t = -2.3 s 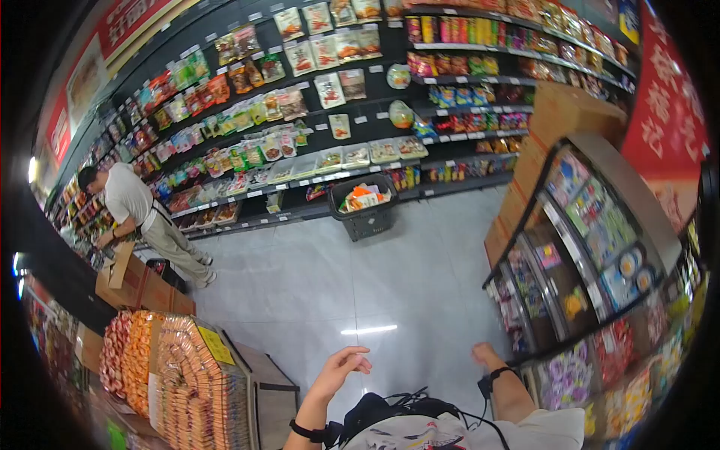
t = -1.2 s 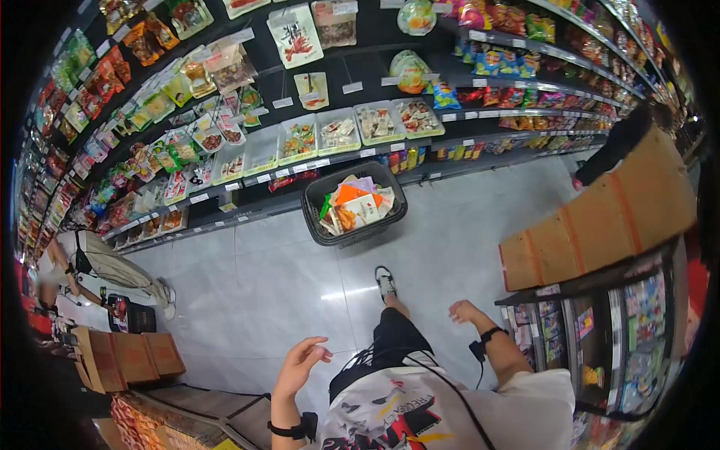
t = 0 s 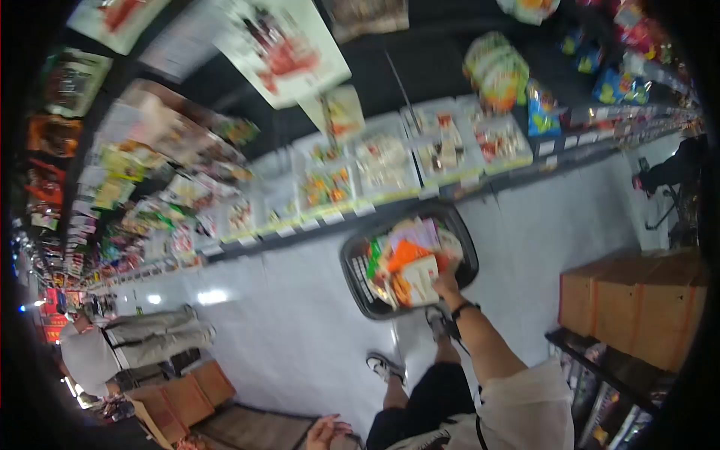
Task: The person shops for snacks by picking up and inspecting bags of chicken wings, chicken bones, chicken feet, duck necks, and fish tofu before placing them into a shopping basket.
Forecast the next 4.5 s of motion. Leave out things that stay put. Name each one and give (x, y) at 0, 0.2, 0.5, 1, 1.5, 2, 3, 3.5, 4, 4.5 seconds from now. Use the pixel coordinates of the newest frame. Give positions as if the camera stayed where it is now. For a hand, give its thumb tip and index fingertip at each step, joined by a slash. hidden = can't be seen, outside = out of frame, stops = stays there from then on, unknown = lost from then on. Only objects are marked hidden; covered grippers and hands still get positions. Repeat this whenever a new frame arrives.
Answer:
white chicken wing snack bag: (415, 282) (412, 286) (395, 393) outside outside outside (622, 370) (649, 291) (636, 245) (647, 189)
left hand: (329, 424)/(337, 418) (311, 429)/(320, 419) (298, 415)/(303, 399) outside outside outside (615, 374)/(613, 356) (662, 271)/(660, 289) (645, 224)/(638, 216) (647, 216)/(636, 206)
right hand: (432, 272)/(434, 255) (423, 299)/(423, 296) (413, 409)/(405, 404) outside outside outside (617, 406)/(614, 391) (663, 320)/(661, 291) (671, 245)/(654, 228) (664, 205)/(651, 187)

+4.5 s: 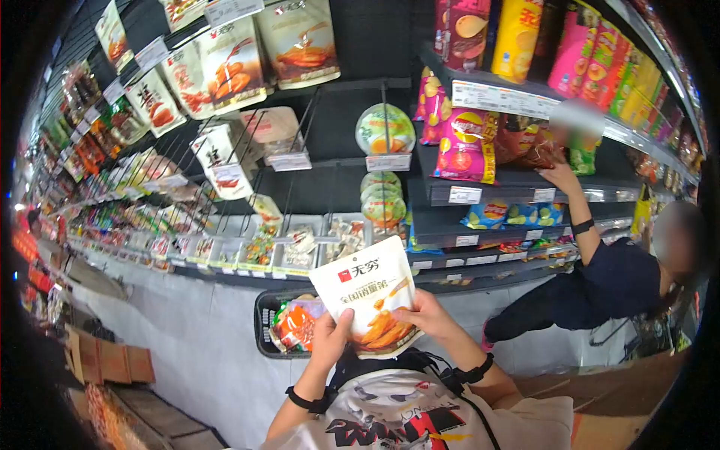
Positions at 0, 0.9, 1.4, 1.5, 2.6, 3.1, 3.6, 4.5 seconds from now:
white chicken wing snack bag: (369, 297) (465, 302) (283, 264) (277, 262) (176, 28) outside outside outside
left hand: (348, 312)/(352, 305) (358, 319)/(360, 312) (263, 305)/(270, 297) (249, 296)/(258, 289) (102, 85)/(102, 58) outside unknown
right hand: (392, 315)/(388, 299) (455, 290)/(425, 296) (272, 272)/(277, 258) (265, 267)/(270, 255) (113, 57)/outside unknown

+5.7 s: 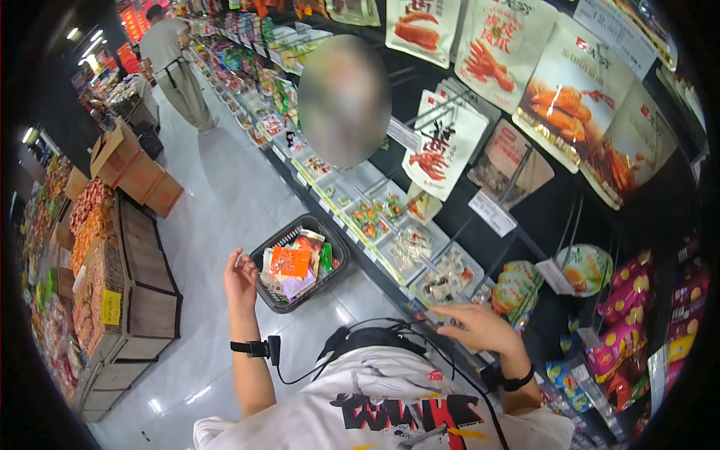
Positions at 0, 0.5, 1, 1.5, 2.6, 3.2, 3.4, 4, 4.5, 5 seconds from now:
orange chicken bone snack bag: (290, 262) (290, 262) (290, 262) (289, 259) (291, 226) (312, 213) (332, 217) (338, 239) (319, 244) (300, 259)
left hand: (235, 254)/(239, 250) (262, 263)/(268, 262) (276, 248)/(279, 253) (304, 267)/(301, 266) (274, 226)/(280, 218) (289, 159)/(306, 145) (299, 166)/(327, 164) (319, 234)/(334, 228) (299, 238)/(315, 234) (273, 258)/(284, 259)
right hand: (440, 333)/(434, 310) (421, 336)/(418, 318) (352, 304)/(357, 294) (356, 310)/(362, 307) (323, 274)/(337, 256) (323, 237)/(322, 231) (342, 242)/(341, 236) (328, 254)/(337, 242) (313, 262)/(321, 252) (284, 279)/(298, 261)

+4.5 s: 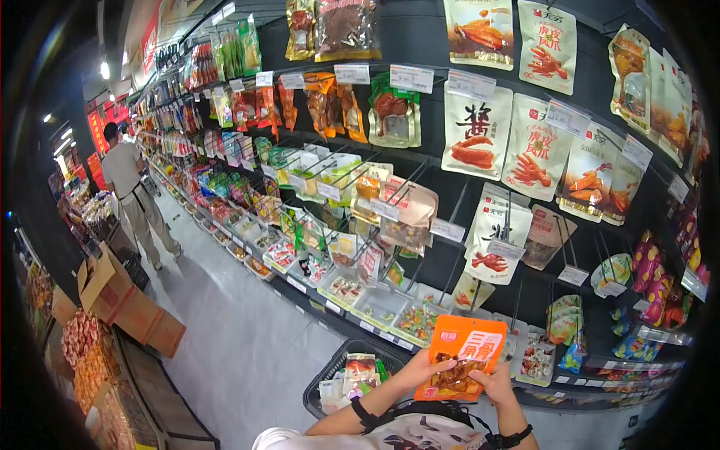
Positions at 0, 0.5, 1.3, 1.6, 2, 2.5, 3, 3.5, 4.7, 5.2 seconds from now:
orange chicken bone snack bag: (460, 359) (449, 379) outside outside outside (218, 429) (192, 347) (206, 301) (235, 129) (248, 117)
left hand: (454, 361)/(458, 353) (431, 389)/(436, 385) outside outside outside (142, 429)/(146, 428) (137, 368)/(140, 368) (148, 287)/(151, 287) (218, 130)/(225, 118) (229, 121)/(234, 110)
right hand: (471, 374)/(470, 364) (458, 398)/(458, 379) outside outside outside (223, 419)/(225, 422) (183, 342)/(178, 354) (214, 288)/(218, 294) (222, 131)/(234, 122) (241, 117)/(252, 109)

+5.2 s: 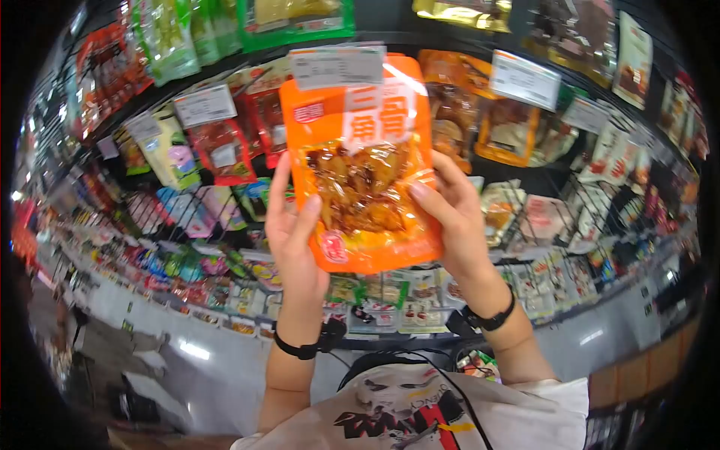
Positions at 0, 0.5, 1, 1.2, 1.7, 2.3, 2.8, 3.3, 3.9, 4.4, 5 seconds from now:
orange chicken bone snack bag: (360, 166) (351, 181) (346, 178) (348, 175) (348, 170) (355, 170) (363, 129) stops
purple and green snack packet: hidden hidden hidden hidden hidden hidden hidden (510, 385) (496, 380) (486, 371) (467, 352)
left hand: (319, 198)/(290, 155) (325, 213)/(296, 174) (326, 211)/(304, 165) (329, 209)/(308, 162) (344, 207)/(322, 166) (337, 208)/(318, 168) (375, 256)/(342, 226) (418, 394)/(417, 385) (435, 409)/(434, 406) (415, 414)/(414, 408) (411, 389)/(410, 380)
right hand: (416, 186)/(411, 149) (422, 198)/(408, 165) (425, 195)/(405, 170) (433, 190)/(410, 164) (434, 185)/(411, 164) (450, 169)/(424, 155) (537, 279)/(524, 272) (516, 372)/(512, 371) (485, 386)/(485, 386) (491, 413)/(491, 409) (480, 362)/(479, 359)

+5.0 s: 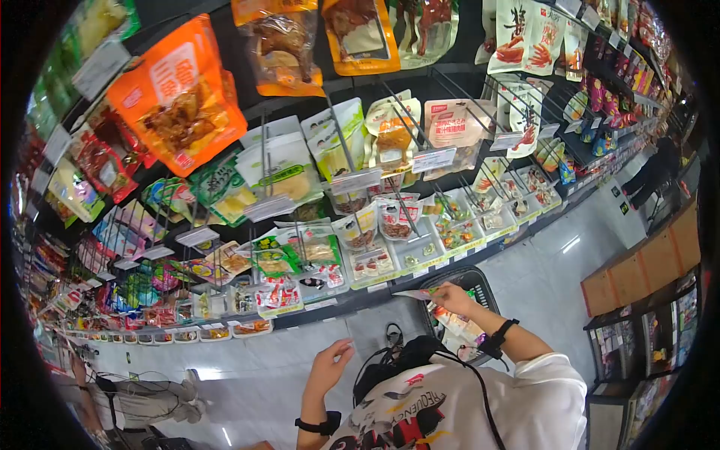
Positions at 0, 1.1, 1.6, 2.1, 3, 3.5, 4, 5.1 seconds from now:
purple and green snack packet: (417, 295) (357, 353) (333, 335) (312, 335) (428, 425) (487, 421) hidden (505, 420)
right hand: (436, 302)/(434, 298) (388, 350)/(386, 349) (362, 331)/(360, 331) (341, 330)/(338, 328) (462, 427)/(456, 424) (514, 426)/(508, 423) (527, 418)/(522, 418) (525, 425)/(519, 421)

